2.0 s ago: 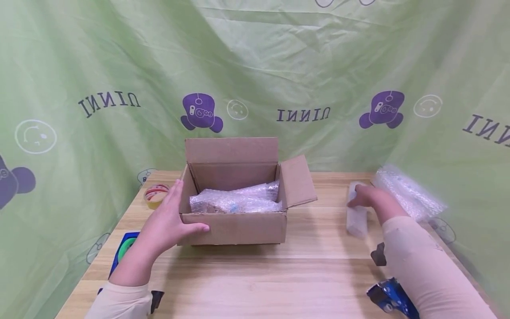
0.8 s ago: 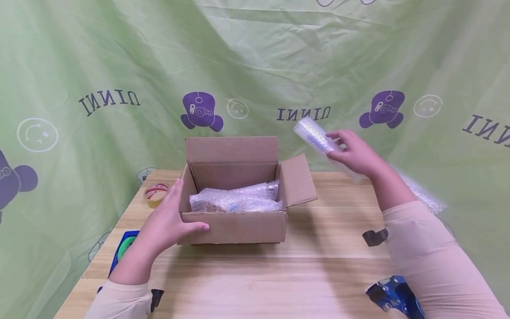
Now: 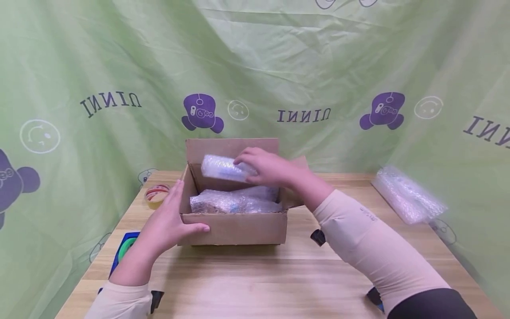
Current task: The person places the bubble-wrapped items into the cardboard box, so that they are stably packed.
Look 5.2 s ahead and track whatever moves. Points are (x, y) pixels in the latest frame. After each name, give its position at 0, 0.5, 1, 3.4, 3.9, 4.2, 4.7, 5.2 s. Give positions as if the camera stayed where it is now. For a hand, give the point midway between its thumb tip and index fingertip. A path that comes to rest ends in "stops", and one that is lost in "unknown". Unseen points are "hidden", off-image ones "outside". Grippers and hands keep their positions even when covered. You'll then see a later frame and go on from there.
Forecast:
bubble-wrapped bundle with bluish contents: (241, 172) (240, 186) (239, 186) (240, 182) stops
bubble-wrapped bundle with pinkish contents: (400, 198) (400, 198) (400, 198) (392, 198) (368, 170) (338, 146) (262, 155) (234, 201)
right hand: (240, 172) (243, 184) (246, 182) (397, 204) (370, 167) (341, 144) (272, 159) (239, 202)

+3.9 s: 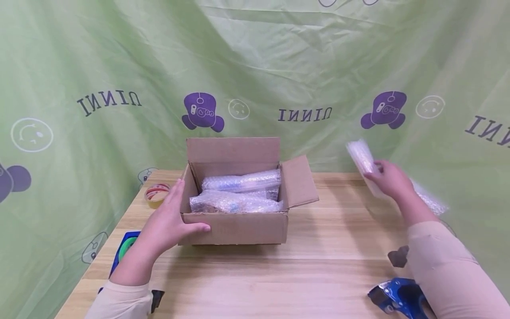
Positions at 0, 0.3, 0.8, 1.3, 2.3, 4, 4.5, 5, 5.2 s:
bubble-wrapped bundle with pinkish contents: (369, 169) (339, 145) (264, 155) (235, 201) stops
bubble-wrapped bundle with whitish contents: (421, 195) (421, 195) (421, 195) (421, 195) (421, 195) (408, 191) (403, 190) (399, 188) (386, 173)
right hand: (371, 166) (343, 144) (273, 158) (240, 202) (252, 185) (418, 203) unknown

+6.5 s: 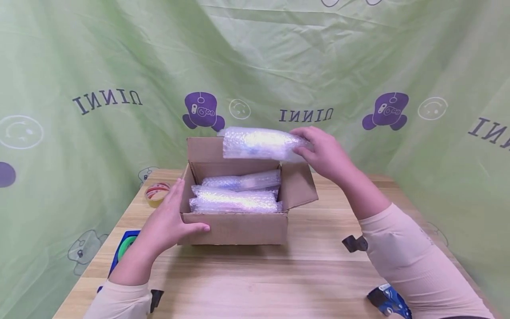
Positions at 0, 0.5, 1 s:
bubble-wrapped bundle with whitish contents: (264, 144) (239, 175) (234, 177)
right hand: (291, 142) (263, 170) (260, 179)

